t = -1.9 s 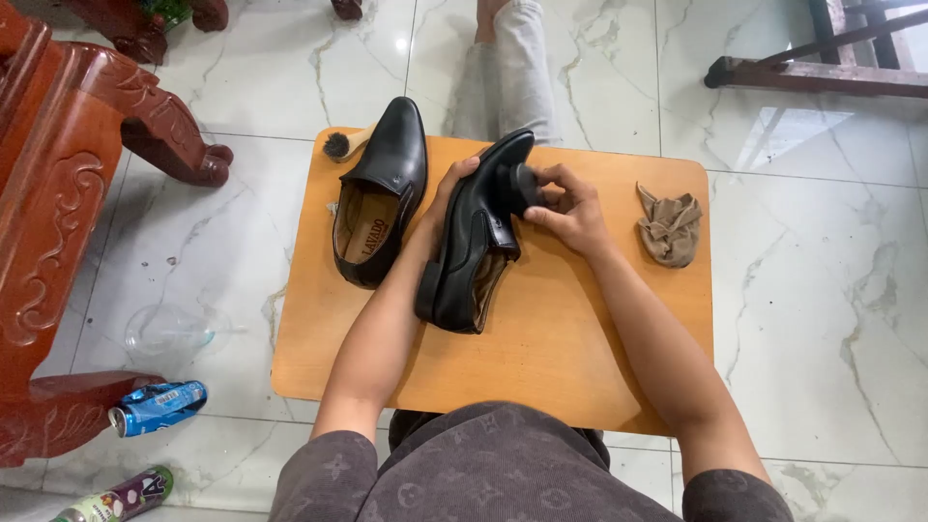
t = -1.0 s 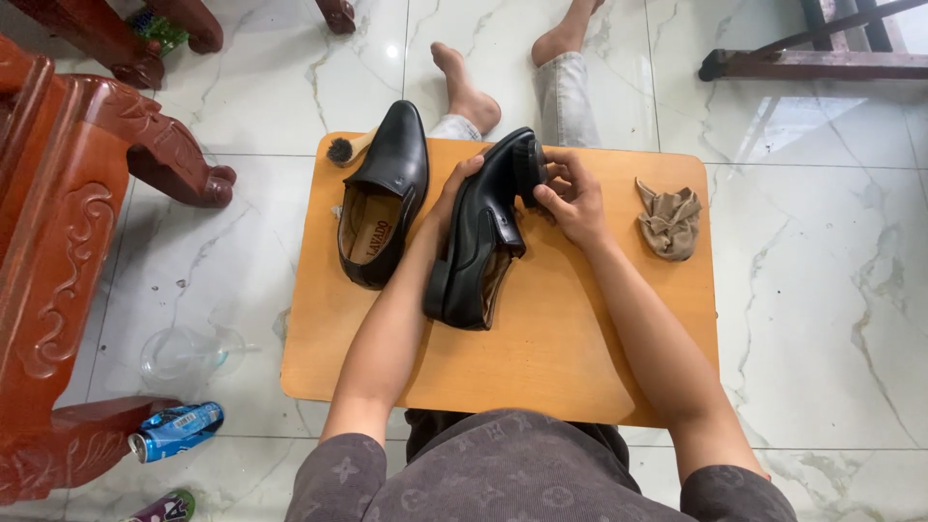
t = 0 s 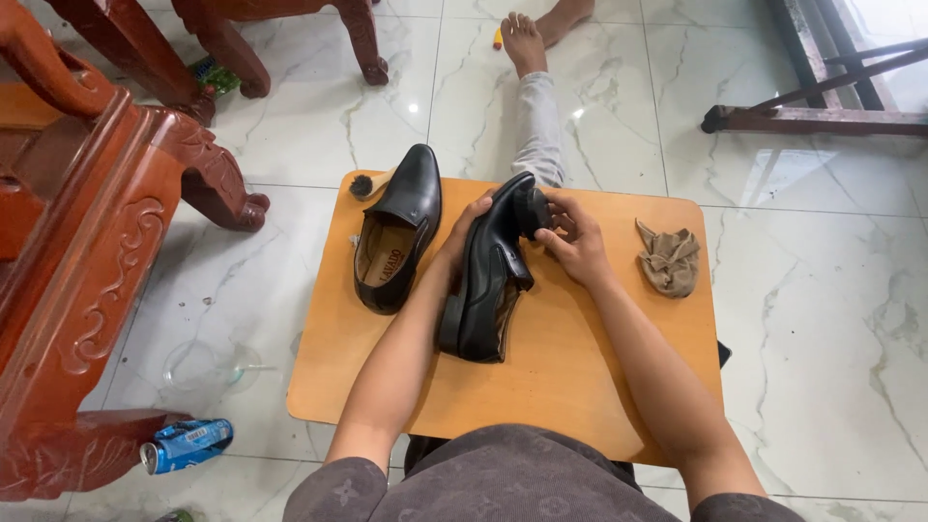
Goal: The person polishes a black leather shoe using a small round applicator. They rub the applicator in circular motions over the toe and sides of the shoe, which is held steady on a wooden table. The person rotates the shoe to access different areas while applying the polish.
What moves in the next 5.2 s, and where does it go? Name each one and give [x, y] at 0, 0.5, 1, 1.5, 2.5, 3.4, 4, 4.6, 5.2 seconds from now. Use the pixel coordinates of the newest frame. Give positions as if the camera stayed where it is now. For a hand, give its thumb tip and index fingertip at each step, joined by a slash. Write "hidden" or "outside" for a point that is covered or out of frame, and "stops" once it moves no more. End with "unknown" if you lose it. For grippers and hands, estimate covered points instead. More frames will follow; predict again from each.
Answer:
black leather shoe: [487, 271] [481, 267] [494, 288] [497, 274] [481, 288] stops
round black polish applicator: [532, 213] [514, 233] [513, 266] [497, 318] [485, 319] [533, 252] [531, 231] [539, 222] [540, 224]
left hand: [489, 195]/[509, 179] [471, 199]/[496, 181] [501, 227]/[519, 197] [507, 229]/[522, 199] [503, 234]/[521, 207] [503, 227]/[522, 204] stops
right hand: [535, 231]/[544, 195] [525, 250]/[523, 209] [519, 296]/[490, 254] [478, 349]/[476, 293] [464, 352]/[498, 316] [514, 263]/[554, 263] [524, 249]/[550, 254] [533, 239]/[552, 239] [531, 240]/[558, 204]

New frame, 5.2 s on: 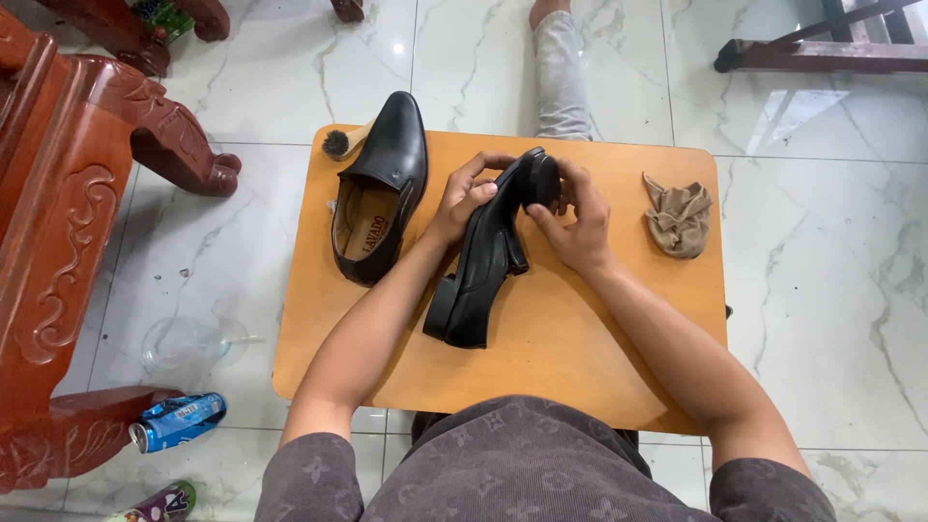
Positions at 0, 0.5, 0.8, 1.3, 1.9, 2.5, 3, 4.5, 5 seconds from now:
round black polish applicator: [541, 183] [550, 175] [542, 179] [538, 177] [541, 176] [546, 172] [541, 177] [532, 195] [527, 200]
right hand: [531, 202]/[560, 160] [538, 191]/[562, 152] [526, 200]/[551, 153] [523, 201]/[547, 154] [531, 195]/[554, 149] [538, 192]/[556, 145] [531, 194]/[549, 146] [516, 218]/[524, 168] [514, 228]/[541, 183]

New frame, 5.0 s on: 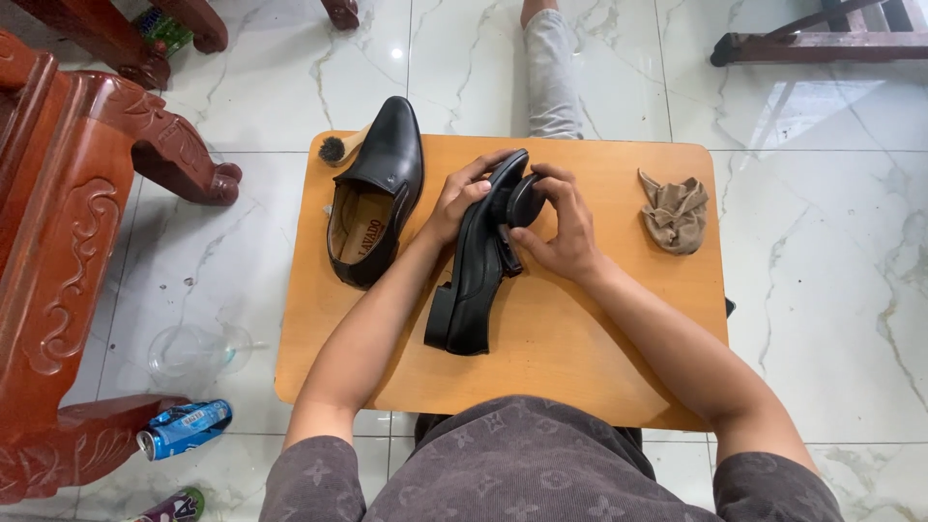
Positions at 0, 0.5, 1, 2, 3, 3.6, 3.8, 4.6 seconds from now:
round black polish applicator: [522, 202] [521, 210] [520, 211] [458, 305] [448, 315] [444, 338] [463, 292] [502, 204]
right hand: [509, 230]/[535, 185] [505, 239]/[531, 201] [507, 230]/[532, 203] [451, 333]/[440, 286] [440, 346]/[427, 301] [436, 366]/[426, 326] [446, 319]/[445, 275] [477, 225]/[505, 179]

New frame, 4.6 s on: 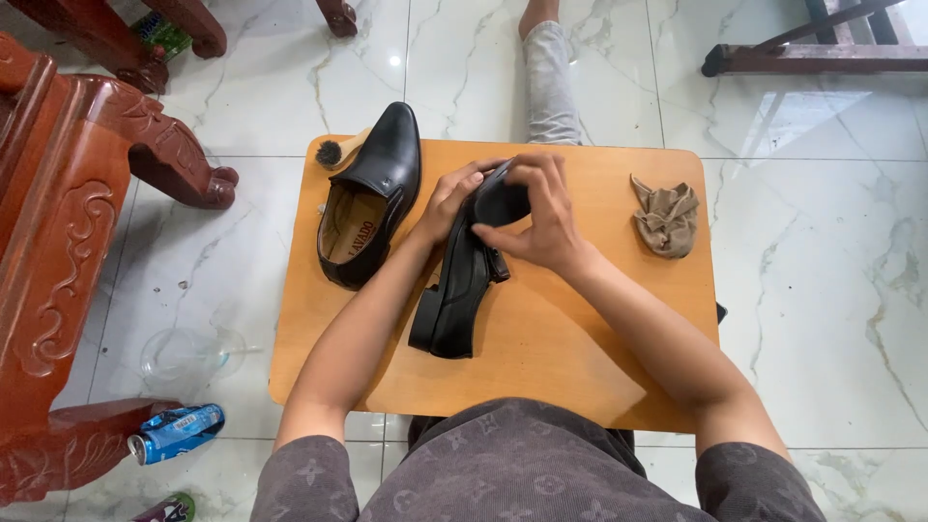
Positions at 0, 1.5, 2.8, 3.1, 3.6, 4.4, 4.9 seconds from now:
round black polish applicator: [500, 202] [539, 169] [540, 164] [516, 194] [483, 230] [460, 276] [471, 254]
right hand: [475, 222]/[503, 177] [517, 185]/[550, 169] [527, 171]/[554, 162] [489, 219]/[515, 161] [461, 259]/[459, 209] [445, 309]/[431, 258] [454, 290]/[443, 244]

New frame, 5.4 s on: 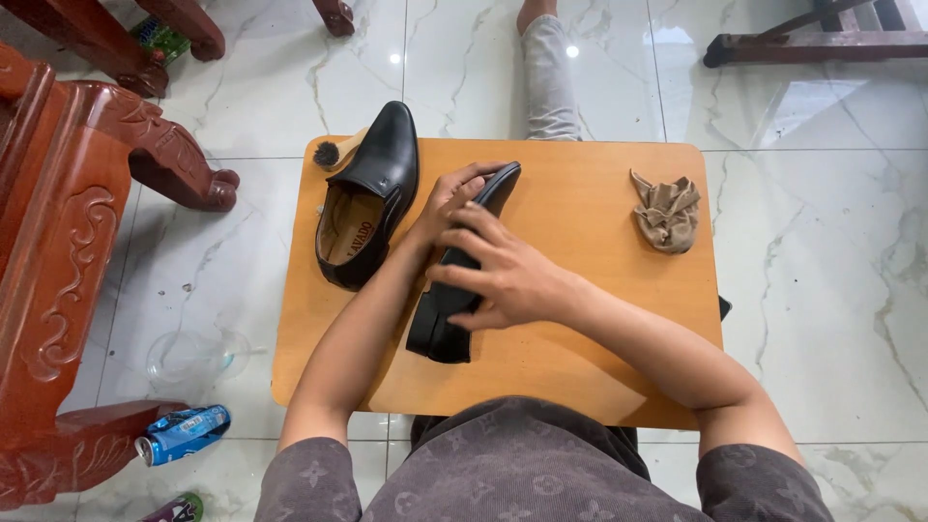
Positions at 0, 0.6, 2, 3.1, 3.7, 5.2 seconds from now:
round black polish applicator: [457, 284] [448, 297] [480, 232] [465, 272] [459, 276] [498, 205]
right hand: [443, 313]/[428, 272] [434, 335]/[421, 294] [464, 263]/[456, 221] [461, 315]/[441, 273] [444, 313]/[442, 260] [480, 231]/[485, 182]

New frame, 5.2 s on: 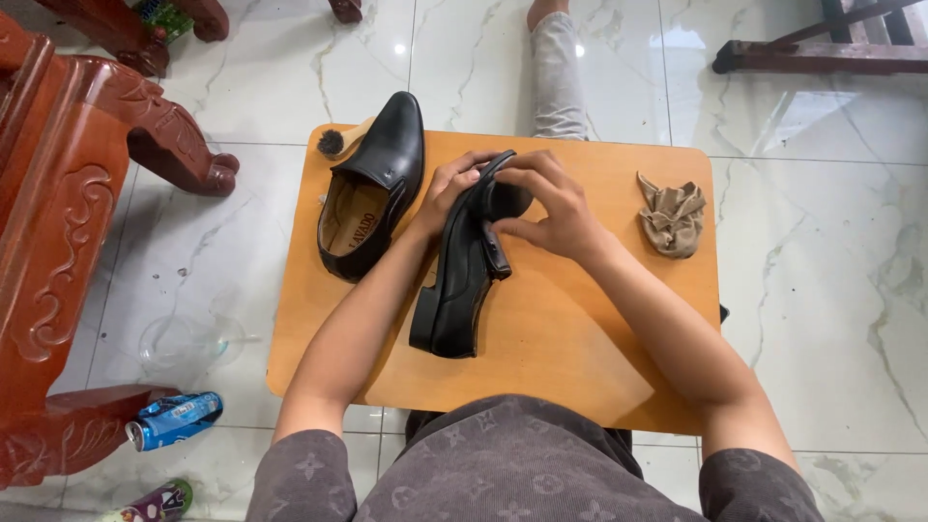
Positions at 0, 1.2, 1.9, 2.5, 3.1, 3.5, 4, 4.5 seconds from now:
round black polish applicator: [506, 200] [530, 174] [518, 182] [514, 191] [499, 214] [500, 193] [492, 206] [501, 195]
left hand: [477, 171]/[505, 152] [474, 172]/[504, 158] [476, 178]/[501, 159] [465, 166]/[495, 144] [455, 165]/[488, 143] [455, 168]/[489, 147] [453, 171]/[489, 157] [447, 176]/[481, 152]
right hand: [487, 225]/[494, 176] [510, 195]/[532, 150] [498, 203]/[517, 156] [501, 210]/[513, 166] [484, 241]/[512, 216] [500, 211]/[514, 206] [486, 228]/[495, 173] [495, 218]/[502, 171]

